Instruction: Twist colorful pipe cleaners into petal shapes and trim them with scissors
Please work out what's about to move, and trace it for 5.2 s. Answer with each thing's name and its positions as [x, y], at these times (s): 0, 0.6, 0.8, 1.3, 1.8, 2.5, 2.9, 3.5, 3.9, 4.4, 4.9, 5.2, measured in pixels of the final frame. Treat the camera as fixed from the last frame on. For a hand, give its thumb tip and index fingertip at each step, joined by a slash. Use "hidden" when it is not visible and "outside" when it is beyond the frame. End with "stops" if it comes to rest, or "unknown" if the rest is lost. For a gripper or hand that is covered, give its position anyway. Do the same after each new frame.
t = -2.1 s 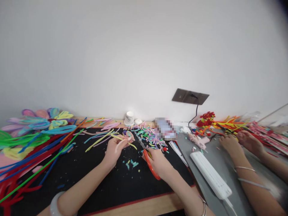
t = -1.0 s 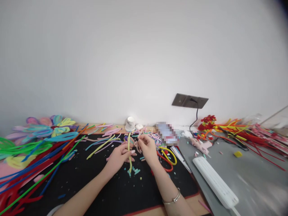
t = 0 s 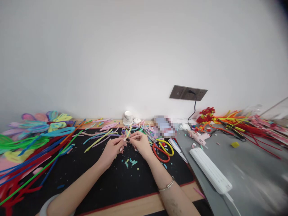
yellow and pink pipe cleaner bunch: [128, 138] [128, 144] [130, 144] [129, 150] [128, 145] [122, 142] [123, 144] [126, 143] stops
left hand: [128, 139]/[128, 146] [131, 144]/[128, 153] [133, 147]/[128, 156] [133, 151]/[129, 158] [130, 148]/[128, 151] [120, 138]/[121, 141] [120, 139]/[123, 141] [124, 142]/[127, 143] [126, 143]/[124, 152] [126, 142]/[128, 150] [128, 142]/[132, 143] [127, 143]/[132, 144]
right hand: [129, 139]/[131, 138] [130, 139]/[134, 141] [130, 139]/[133, 142] [130, 139]/[134, 141] [133, 136]/[135, 136] [125, 146]/[125, 144] [125, 145]/[126, 145] [127, 142]/[128, 145] [127, 141]/[129, 144] [127, 141]/[130, 144] [128, 139]/[133, 142] [128, 139]/[131, 141]

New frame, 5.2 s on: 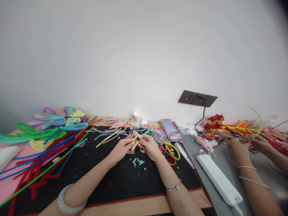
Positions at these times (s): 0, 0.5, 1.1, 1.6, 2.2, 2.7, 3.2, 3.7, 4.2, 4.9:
left hand: [137, 142]/[140, 144] [137, 146]/[139, 152] [138, 145]/[142, 143] [138, 143]/[140, 147] [133, 144]/[136, 151] [136, 142]/[137, 147] [140, 145]/[139, 151] [140, 145]/[139, 150] [139, 146]/[139, 150] [138, 143]/[136, 150]

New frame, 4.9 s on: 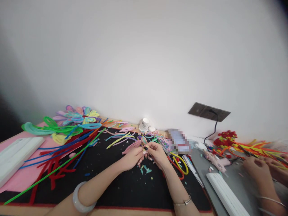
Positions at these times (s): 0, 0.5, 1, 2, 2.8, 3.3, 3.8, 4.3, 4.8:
yellow and pink pipe cleaner bunch: [144, 150] [133, 136] [134, 137] [139, 140] [140, 141] [142, 142] [142, 143] [142, 143] [144, 145]
left hand: [149, 151]/[146, 157] [134, 137]/[137, 139] [136, 139]/[138, 142] unknown

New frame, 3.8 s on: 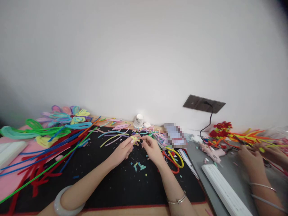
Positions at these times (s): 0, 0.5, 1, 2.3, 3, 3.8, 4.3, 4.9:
yellow and pink pipe cleaner bunch: [134, 140] [134, 140] [136, 142] [137, 145] [137, 155] [140, 145] stops
left hand: [134, 140]/[138, 136] [134, 139]/[137, 140] [136, 142]/[136, 150] [138, 145]/[137, 154] [141, 161]/[135, 170] [138, 148]/[141, 150] [136, 146]/[141, 140] [136, 148]/[139, 144]
right hand: [142, 142]/[139, 141] [141, 142]/[141, 142] [142, 140]/[141, 141] [143, 141]/[143, 142] [137, 153]/[135, 154] [146, 138]/[147, 139] [146, 139]/[148, 140] [145, 138]/[147, 142]

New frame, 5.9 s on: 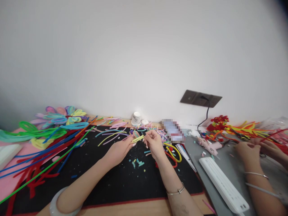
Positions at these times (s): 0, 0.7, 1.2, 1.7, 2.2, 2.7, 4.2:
yellow and pink pipe cleaner bunch: [137, 140] [137, 138] [136, 137] [138, 140] [136, 141] [133, 136] [136, 142]
left hand: [133, 144]/[136, 139] [131, 141]/[135, 143] [132, 141]/[133, 148] [134, 144]/[133, 152] [134, 146]/[132, 154] [130, 139]/[130, 146] [135, 145]/[133, 153]
right hand: [145, 134]/[147, 136] [138, 138]/[139, 139] [138, 139]/[139, 138] [136, 143]/[135, 144] [137, 142]/[139, 147] [138, 140]/[139, 142] [135, 143]/[137, 145]

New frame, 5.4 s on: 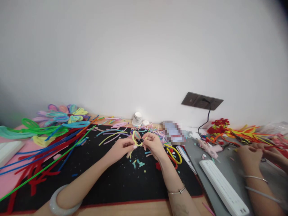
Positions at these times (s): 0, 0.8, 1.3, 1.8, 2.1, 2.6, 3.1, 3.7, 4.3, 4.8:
yellow and pink pipe cleaner bunch: [135, 143] [132, 140] [132, 141] [132, 142] [131, 144] [133, 145] [135, 151] [132, 144] [135, 147] [134, 146]
left hand: [137, 146]/[137, 149] [132, 138]/[133, 139] [134, 140]/[133, 140] [134, 141]/[136, 140] [134, 142]/[135, 142] [132, 139]/[136, 143] [136, 147]/[136, 151] [132, 140]/[128, 146] [136, 146]/[133, 150] [136, 146]/[132, 150]
right hand: [142, 140]/[143, 139] [136, 142]/[138, 142] [134, 147]/[136, 145] [138, 146]/[136, 143] [136, 146]/[136, 144] [138, 146]/[138, 144] [138, 144]/[140, 142] [137, 143]/[135, 141] [139, 139]/[141, 143] [138, 142]/[139, 142]

